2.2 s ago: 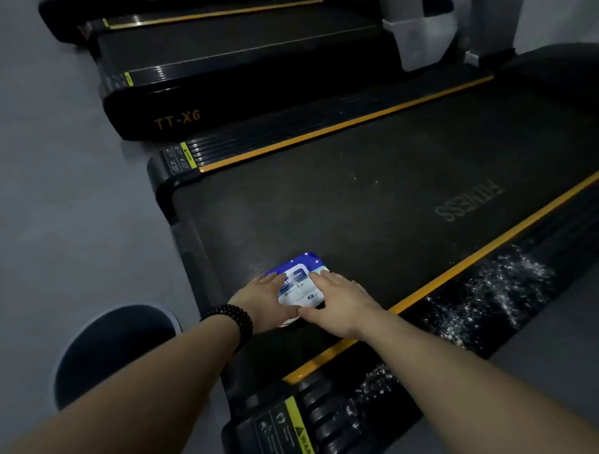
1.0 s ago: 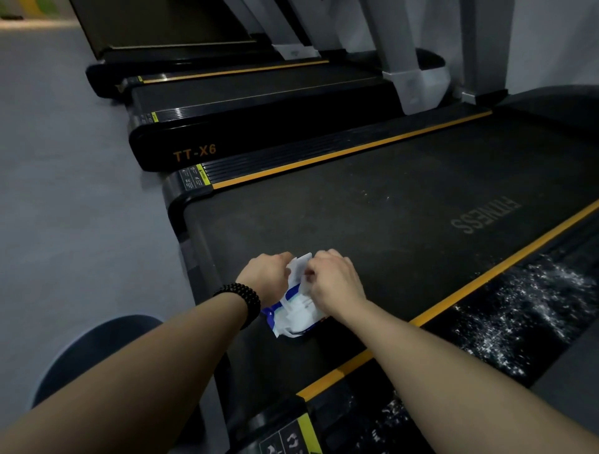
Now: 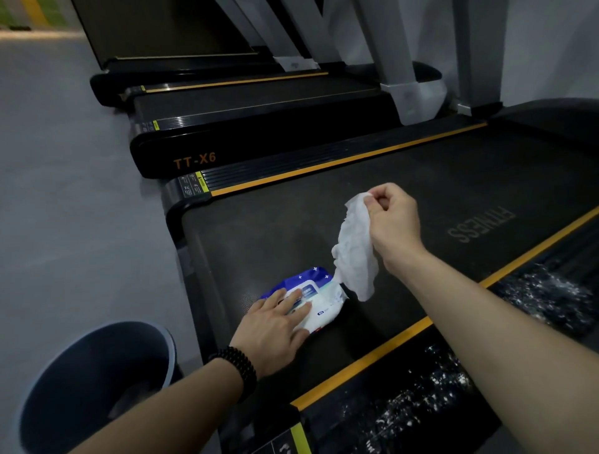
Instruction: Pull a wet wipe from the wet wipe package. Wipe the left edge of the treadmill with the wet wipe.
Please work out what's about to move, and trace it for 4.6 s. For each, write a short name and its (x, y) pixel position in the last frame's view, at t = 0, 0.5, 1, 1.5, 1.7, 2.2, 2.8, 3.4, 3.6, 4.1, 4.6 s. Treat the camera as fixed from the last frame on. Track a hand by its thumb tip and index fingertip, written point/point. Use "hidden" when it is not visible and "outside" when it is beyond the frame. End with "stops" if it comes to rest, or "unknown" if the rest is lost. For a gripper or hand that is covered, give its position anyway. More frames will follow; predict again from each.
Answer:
white wet wipe: (357, 247) (353, 272) (333, 263) (352, 335) (357, 389) (357, 432) (368, 445) (367, 453) outside outside outside
left hand: (309, 328)/(310, 298) (350, 233)/(360, 238) (317, 212)/(324, 221) (345, 354)/(346, 351) (371, 439)/(335, 373) outside/(296, 397) outside/(300, 406) outside/(299, 409) outside/(298, 409) outside/(297, 408) outside/(299, 407)
right hand: (371, 194)/(366, 196) (352, 212)/(346, 213) (327, 227)/(340, 240) (386, 328)/(357, 326) (389, 389)/(368, 387) outside/(348, 443) outside/(327, 439) outside/(336, 439) outside/(349, 449) outside/(351, 450) outside

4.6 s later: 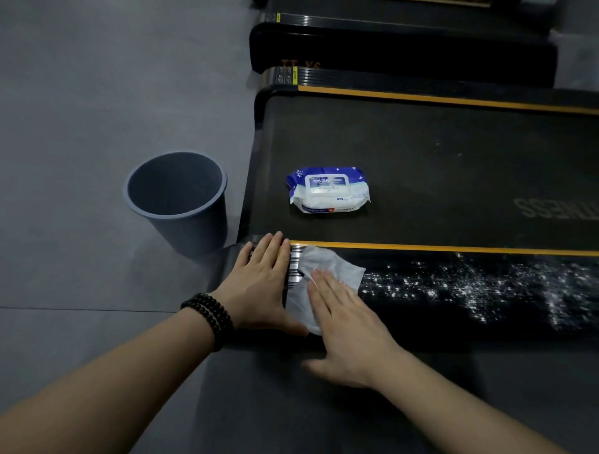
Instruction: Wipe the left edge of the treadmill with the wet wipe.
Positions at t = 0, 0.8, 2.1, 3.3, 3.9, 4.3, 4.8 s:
white wet wipe: (322, 287) (331, 294) (358, 306) (362, 296) (373, 298) (391, 293) (396, 303)
left hand: (311, 327)/(289, 234) (313, 327)/(290, 236) (323, 337)/(307, 244) (347, 337)/(326, 247) (358, 333)/(348, 249) (372, 340)/(349, 250) (368, 330)/(350, 250)
right hand: (296, 357)/(309, 272) (307, 338)/(306, 276) (327, 355)/(364, 275) (338, 339)/(364, 259) (363, 313)/(377, 256) (379, 288)/(388, 253) (367, 329)/(375, 281)

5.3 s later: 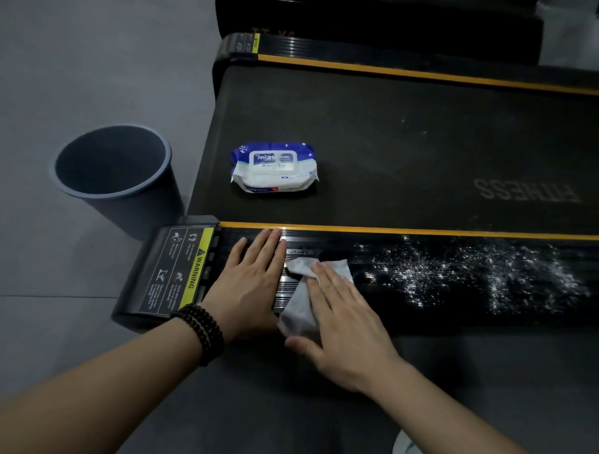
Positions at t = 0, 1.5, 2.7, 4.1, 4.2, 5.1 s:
white wet wipe: (313, 296) (317, 288) (352, 279) (364, 275) stops
left hand: (295, 316)/(283, 232) (292, 311)/(285, 233) (335, 316)/(317, 232) (344, 320)/(322, 235) (346, 318)/(321, 235) (339, 320)/(329, 238)
right hand: (283, 336)/(310, 264) (289, 339)/(307, 252) (335, 302)/(357, 246) (348, 286)/(367, 239) (342, 298)/(359, 245) (345, 296)/(369, 243)

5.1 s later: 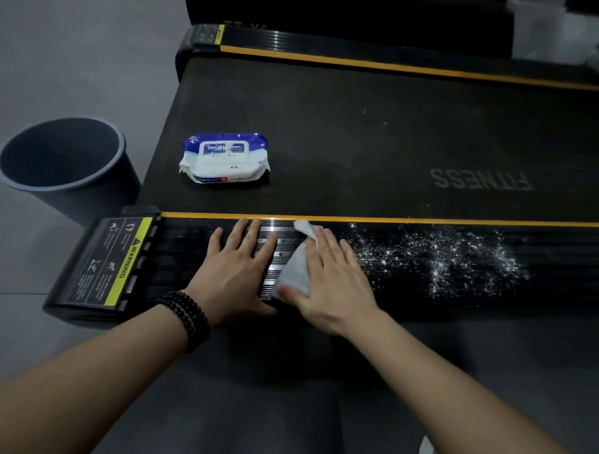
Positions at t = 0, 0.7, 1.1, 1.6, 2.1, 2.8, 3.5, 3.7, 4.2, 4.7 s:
white wet wipe: (302, 264) (305, 263) (366, 261) (353, 260) (343, 270) (353, 264) (328, 266) (348, 265) (348, 266) (331, 265)
left hand: (281, 308)/(273, 227) (300, 303)/(277, 226) (316, 305)/(291, 228) (313, 302)/(296, 225) (317, 301)/(296, 226) (316, 302)/(297, 224) (317, 300)/(297, 224) (315, 301)/(297, 223) (316, 302)/(297, 224) (327, 304)/(296, 224)
right hand: (281, 283)/(313, 232) (286, 277)/(311, 231) (349, 268)/(373, 228) (328, 279)/(357, 230) (323, 292)/(341, 241) (329, 285)/(358, 236) (306, 288)/(328, 236) (326, 284)/(355, 234) (323, 286)/(353, 230) (304, 313)/(336, 228)

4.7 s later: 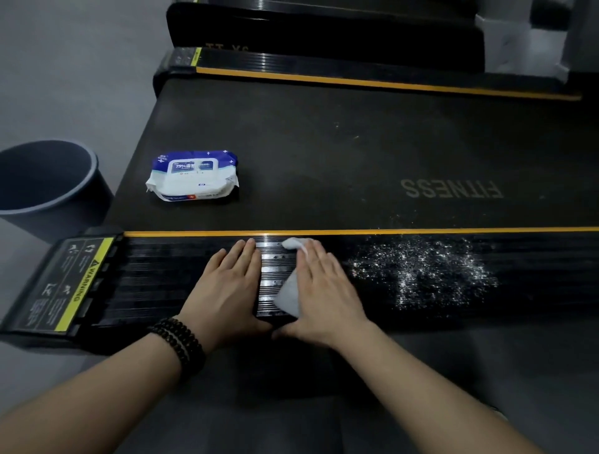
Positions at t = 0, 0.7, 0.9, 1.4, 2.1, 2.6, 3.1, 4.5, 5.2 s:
white wet wipe: (296, 280) (310, 289) (332, 271) (352, 271) (346, 268) (348, 276) (350, 286) (346, 281) (343, 273)
left hand: (287, 320)/(260, 239) (311, 317)/(275, 242) (328, 316)/(297, 239) (331, 315)/(304, 236) (327, 313)/(305, 237) (334, 316)/(304, 236) stops
right hand: (268, 330)/(300, 242) (318, 316)/(308, 260) (341, 299)/(330, 242) (337, 291)/(357, 241) (317, 305)/(345, 248) (319, 323)/(342, 257) (325, 339)/(347, 265) (327, 350)/(345, 260) (314, 313)/(339, 249)

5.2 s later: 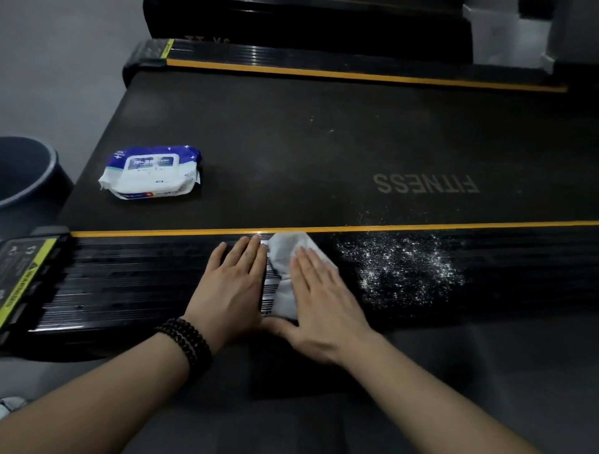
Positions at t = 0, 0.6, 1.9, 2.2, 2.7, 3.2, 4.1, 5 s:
white wet wipe: (297, 273) (307, 280) (338, 276) (338, 275) (334, 271) (343, 258) (371, 273) (372, 274)
left hand: (290, 318)/(263, 238) (291, 322)/(264, 236) (322, 318)/(296, 229) (317, 316)/(298, 229) (314, 319)/(297, 232) (317, 320)/(298, 231) (318, 317)/(299, 229) (333, 316)/(296, 232)
right hand: (261, 317)/(297, 248) (281, 318)/(291, 259) (343, 240)/(348, 254) (340, 247)/(343, 249) (341, 264)/(333, 254) (344, 271)/(341, 267) (331, 296)/(348, 246) (333, 299)/(350, 247)

